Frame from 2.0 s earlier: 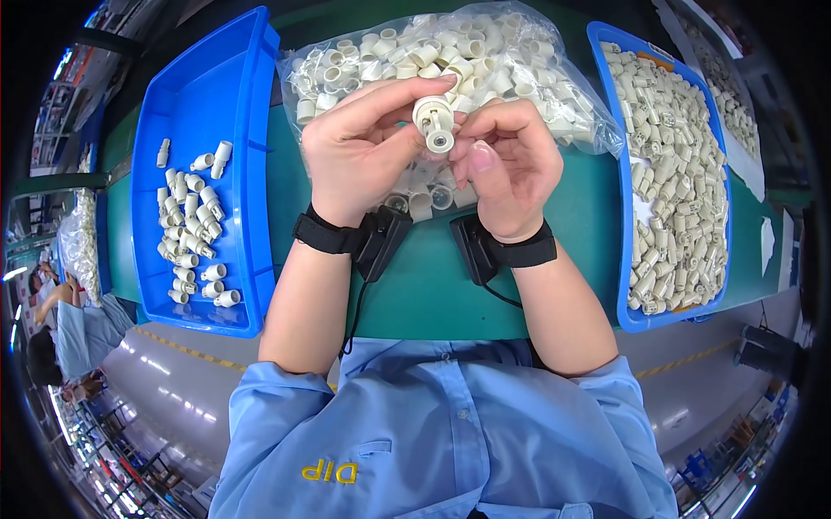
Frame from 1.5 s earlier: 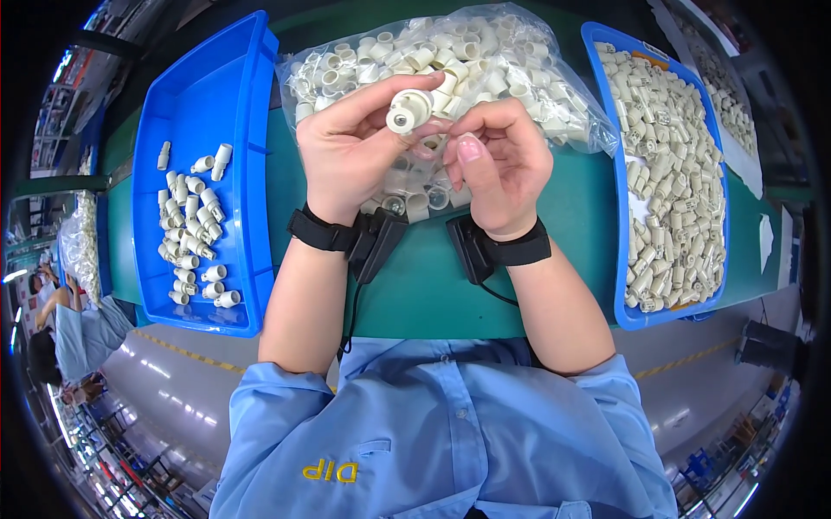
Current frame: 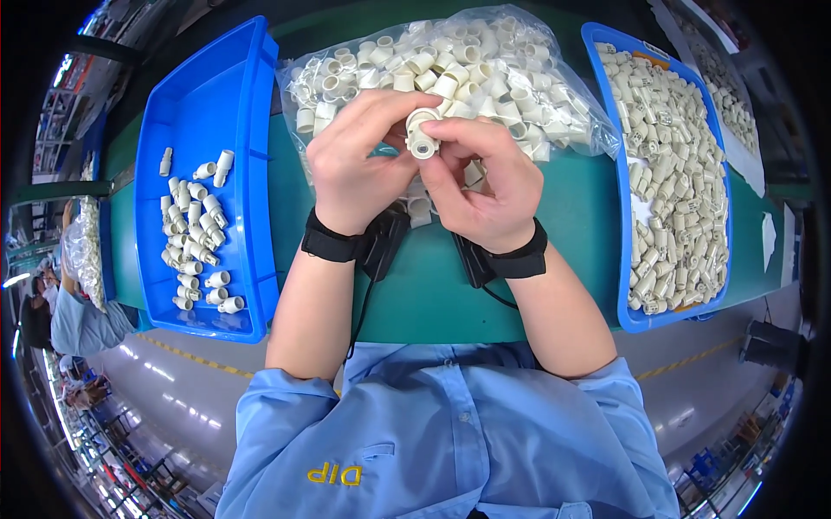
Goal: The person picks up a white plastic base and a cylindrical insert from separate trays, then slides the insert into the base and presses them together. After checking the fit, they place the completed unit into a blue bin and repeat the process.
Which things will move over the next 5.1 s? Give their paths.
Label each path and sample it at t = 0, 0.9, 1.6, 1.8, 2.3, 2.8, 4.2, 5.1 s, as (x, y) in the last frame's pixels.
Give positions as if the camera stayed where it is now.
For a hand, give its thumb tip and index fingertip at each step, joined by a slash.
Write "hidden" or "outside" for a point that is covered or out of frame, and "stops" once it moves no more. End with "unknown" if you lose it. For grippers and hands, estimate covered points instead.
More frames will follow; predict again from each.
white plastic base with fitted insert: (423, 134) (449, 121) (443, 135) (444, 135) (450, 124) (437, 130) (428, 122) (431, 113)
left hand: (419, 131)/(437, 99) (422, 130)/(451, 91) (420, 136)/(465, 97) (414, 136)/(462, 97) (432, 139)/(455, 98) (423, 141)/(459, 98) (402, 126)/(435, 83) (425, 127)/(431, 85)
right hand: (420, 156)/(427, 128) (442, 140)/(462, 98) (417, 161)/(456, 135) (417, 159)/(456, 136) (454, 138)/(488, 125) (425, 157)/(456, 134) (423, 145)/(437, 120) (444, 132)/(451, 103)

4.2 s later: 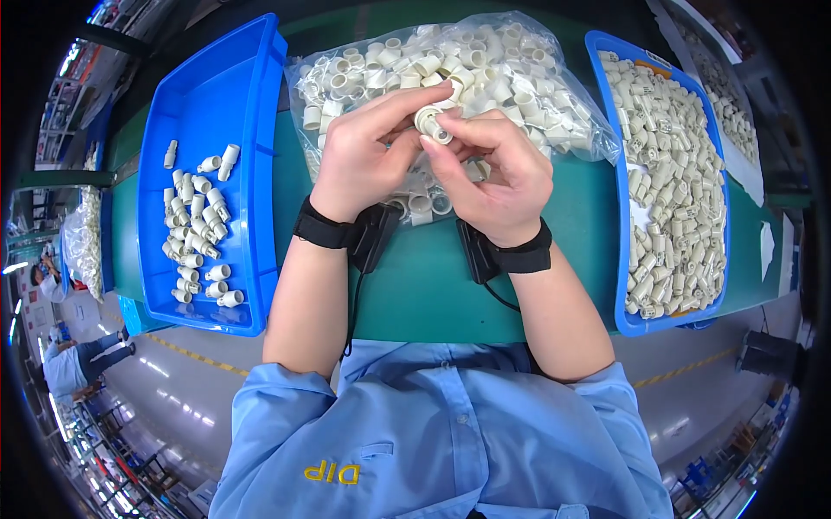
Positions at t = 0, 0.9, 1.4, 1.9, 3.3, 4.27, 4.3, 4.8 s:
white plastic base with fitted insert: (434, 123) (437, 115) (215, 196) (168, 257) hidden hidden hidden hidden
left hand: (408, 127)/(442, 86) (430, 128)/(438, 88) (239, 200)/(209, 150) (173, 258)/(158, 225) (386, 212)/(382, 198) (693, 220)/(704, 201) (705, 225)/(717, 205) (352, 85)/(358, 66)
right hand: (429, 145)/(443, 121) (449, 134)/(457, 105) (500, 104)/(498, 84) (501, 102)/(497, 83) (463, 124)/(461, 113) (451, 124)/(442, 120) (454, 123)/(444, 118) (427, 140)/(425, 117)

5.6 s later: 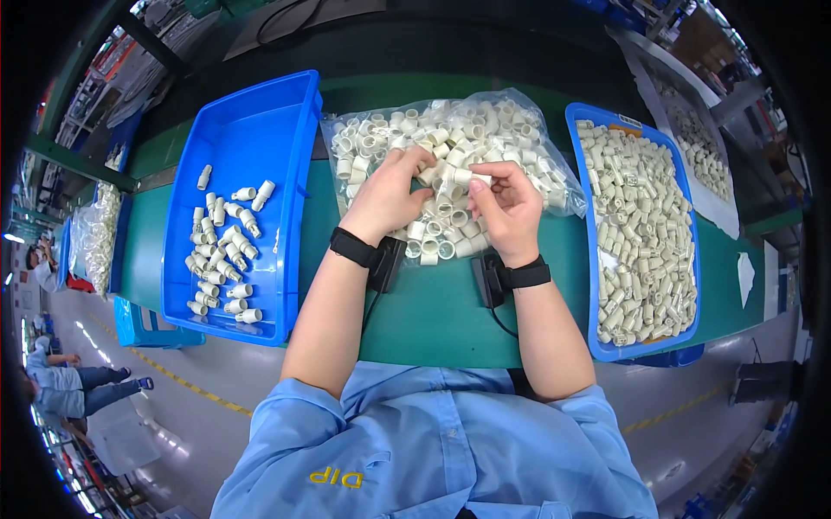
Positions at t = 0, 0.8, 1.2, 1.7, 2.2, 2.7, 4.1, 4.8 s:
white cylindrical insert: (471, 178) (469, 199) (463, 204) (451, 219) (451, 218) (451, 211) (428, 200) (444, 209)
white plastic base sleeve: (427, 175) (437, 187) (439, 195) (438, 200) (440, 201) (438, 201) (438, 203) (441, 208)
left hand: (429, 192)/(427, 171) (441, 197)/(451, 166) (437, 205)/(444, 177) (431, 204)/(451, 178) (422, 201)/(453, 181) (425, 205)/(447, 183) (442, 214)/(441, 178) (439, 210)/(451, 190)
right hand: (472, 182)/(473, 168) (462, 212)/(478, 190) (457, 218)/(473, 192) (441, 226)/(456, 206) (447, 224)/(452, 204) (444, 223)/(451, 201) (463, 205)/(435, 218) (447, 209)/(437, 227)

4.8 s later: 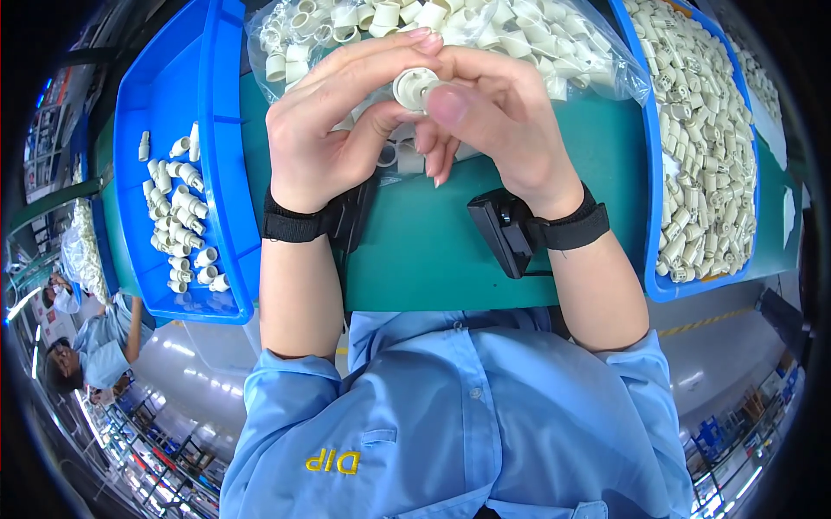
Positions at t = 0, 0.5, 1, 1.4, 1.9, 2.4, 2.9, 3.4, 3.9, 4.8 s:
white cylindrical insert: (419, 90) (417, 77) (96, 202) (109, 293) (376, 175) (375, 169) hidden hidden hidden hidden
white plastic base sleeve: (413, 88) (410, 77) (133, 234) (144, 305) (345, 199) (341, 196) hidden hidden hidden hidden
white plastic base sleeve: hidden hidden hidden hidden hidden hidden hidden hidden outside (410, 68)
left hand: (415, 91)/(427, 57) (413, 82)/(426, 46) (96, 258)/(86, 157) (109, 332)/(75, 230) (373, 206)/(350, 169) (352, 204)/(332, 169) (265, 103)/(253, 74) (397, 87)/(389, 67) (414, 37)/(417, 7) (426, 83)/(407, 42)
right hand: (416, 89)/(412, 121) (433, 59)/(403, 100) (537, 21)/(450, 40) (543, 18)/(466, 26) (389, 164)/(368, 135) (382, 157)/(360, 145) (470, 59)/(450, 41) (648, 45)/(660, 27) (634, 47)/(634, 41) (443, 77)/(441, 19)

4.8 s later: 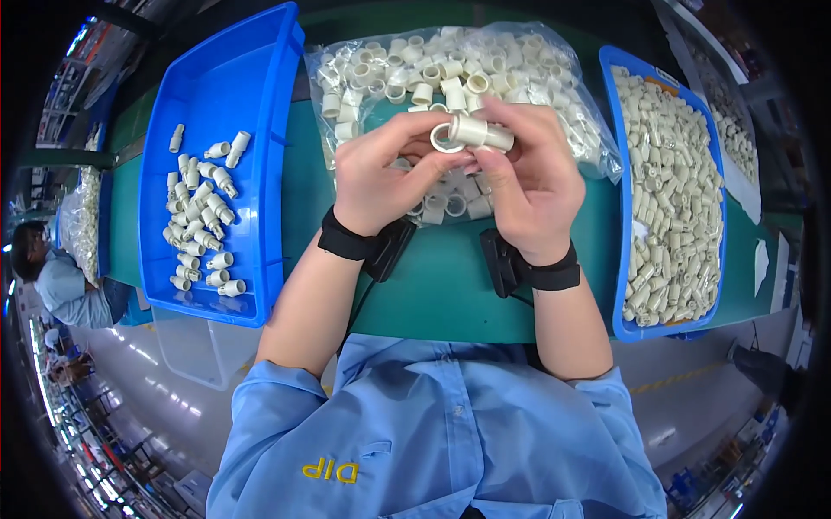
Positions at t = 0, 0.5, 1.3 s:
white cylindrical insert: (483, 134) (463, 141) (463, 148)
left hand: (456, 152)/(449, 116) (437, 134)/(448, 105) (432, 138)/(444, 106)
right hand: (474, 151)/(483, 109) (464, 161)/(475, 134) (459, 160)/(471, 140)

